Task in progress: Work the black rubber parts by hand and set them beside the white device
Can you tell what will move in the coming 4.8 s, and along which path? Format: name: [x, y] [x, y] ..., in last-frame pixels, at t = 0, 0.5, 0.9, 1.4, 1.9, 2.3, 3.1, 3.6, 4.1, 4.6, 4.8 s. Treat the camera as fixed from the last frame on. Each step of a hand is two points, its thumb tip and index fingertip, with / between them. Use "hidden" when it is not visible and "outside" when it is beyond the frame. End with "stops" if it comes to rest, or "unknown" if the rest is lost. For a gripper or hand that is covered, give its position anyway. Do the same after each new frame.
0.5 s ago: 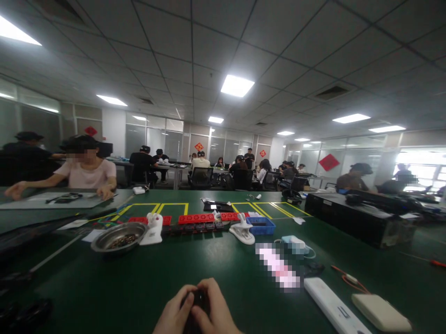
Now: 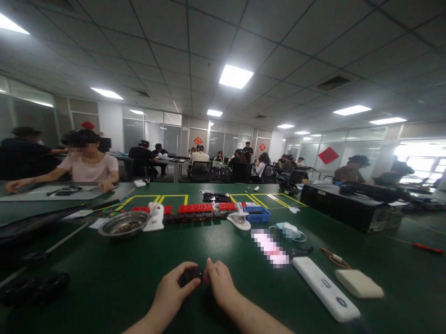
left hand: [199, 276]/[198, 267] [200, 276]/[198, 275] [195, 267]/[194, 276] [200, 286]/[197, 277] [196, 268]/[195, 275] [199, 283]/[196, 274] [196, 275]/[194, 268] [195, 270]/[195, 272] [196, 283]/[197, 268] [195, 271]/[197, 270] [195, 270]/[194, 263]
right hand: [208, 258]/[204, 284] [202, 265]/[200, 288] [197, 289]/[191, 264] [200, 267]/[201, 290] [199, 284]/[197, 258] [201, 266]/[202, 288] [205, 262]/[202, 280] [194, 286]/[190, 277] [199, 270]/[198, 287] [193, 293]/[192, 276] [196, 274]/[196, 272]

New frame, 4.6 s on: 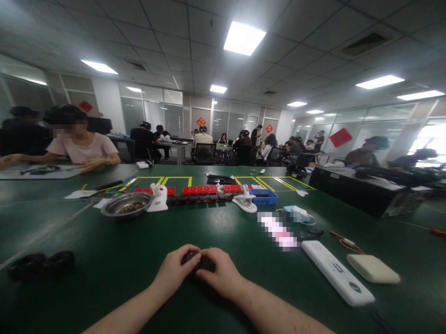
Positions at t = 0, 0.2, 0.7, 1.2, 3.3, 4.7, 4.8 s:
black rubber ring: [196, 261] [194, 257] [195, 263] [194, 260] [196, 267] [207, 258] [208, 259]
left hand: [200, 254]/[202, 252] [200, 253]/[199, 245] [199, 253]/[200, 251] [199, 251]/[201, 249] [203, 260]/[204, 258] [206, 263]/[208, 252] [206, 266]/[207, 252]
right hand: [199, 275]/[197, 258] [201, 257]/[201, 254] [199, 272]/[202, 261] [200, 261]/[201, 261] [224, 273]/[237, 193] [206, 260]/[205, 251] [206, 262]/[203, 250]

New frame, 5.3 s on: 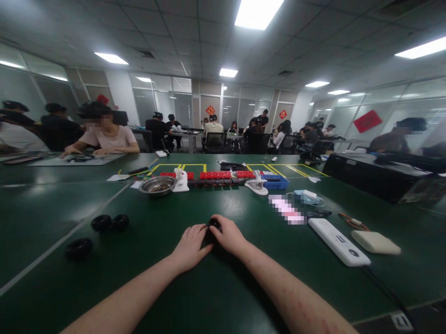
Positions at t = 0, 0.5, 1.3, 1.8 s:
black rubber ring: [213, 228] [193, 244] [207, 235] [258, 215]
left hand: [212, 245]/[210, 229] [192, 258]/[189, 251] [206, 247]/[205, 222] [197, 259]/[199, 235]
right hand: [213, 227]/[211, 219] [190, 241]/[192, 235] [208, 240]/[205, 229] [254, 217]/[256, 212]

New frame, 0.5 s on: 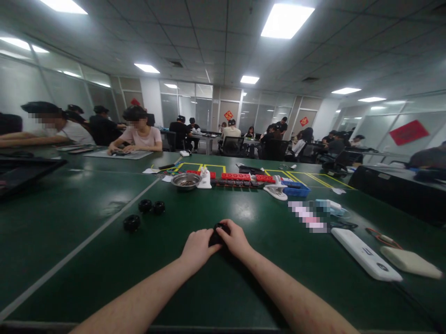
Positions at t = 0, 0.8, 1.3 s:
black rubber ring: [220, 233] [233, 227] [279, 217]
left hand: [221, 244]/[216, 238] [231, 237]/[230, 216] [225, 245]/[224, 227]
right hand: [219, 230]/[219, 226] [233, 231]/[230, 222] [275, 218]/[276, 214]

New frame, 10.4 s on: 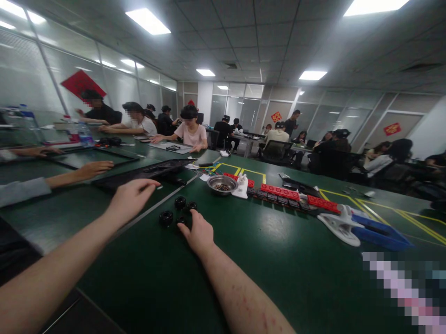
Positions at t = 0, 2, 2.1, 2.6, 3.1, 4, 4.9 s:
black rubber ring: [180, 202] [291, 271] [282, 255] [282, 249] [282, 251] [284, 253] [281, 245]
left hand: [160, 187]/[160, 185] [302, 292]/[302, 264] [286, 269]/[285, 236] [289, 256]/[285, 234] [286, 242]/[281, 244] [286, 249]/[279, 242] [280, 234]/[276, 235]
right hand: [180, 225]/[190, 210] [310, 246]/[301, 247] [282, 238]/[284, 239] [288, 237]/[282, 244] [285, 237]/[277, 245] [287, 237]/[281, 259] [297, 230]/[283, 236]

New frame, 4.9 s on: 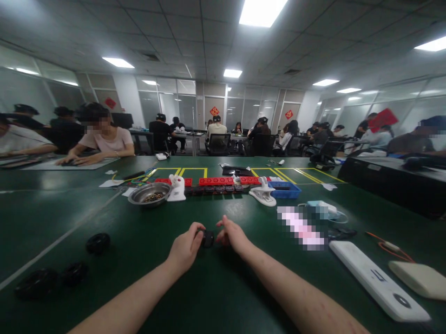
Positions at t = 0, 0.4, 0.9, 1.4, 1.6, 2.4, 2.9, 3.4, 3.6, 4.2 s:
left hand: [203, 229]/[205, 230] [202, 228]/[205, 229] [201, 226]/[203, 229] [202, 225]/[205, 238] [202, 224]/[203, 242] [197, 221]/[202, 239] [205, 234]/[202, 227] [204, 229]/[207, 233] [206, 227]/[207, 234] [210, 252]/[207, 238]
right hand: [222, 216]/[216, 226] [207, 245]/[208, 234] [214, 230]/[215, 221] [208, 247]/[209, 230] [209, 250]/[205, 231] [211, 248]/[202, 231] [209, 242]/[209, 232] [209, 249]/[201, 236] [209, 248]/[206, 230] [208, 240]/[209, 250]

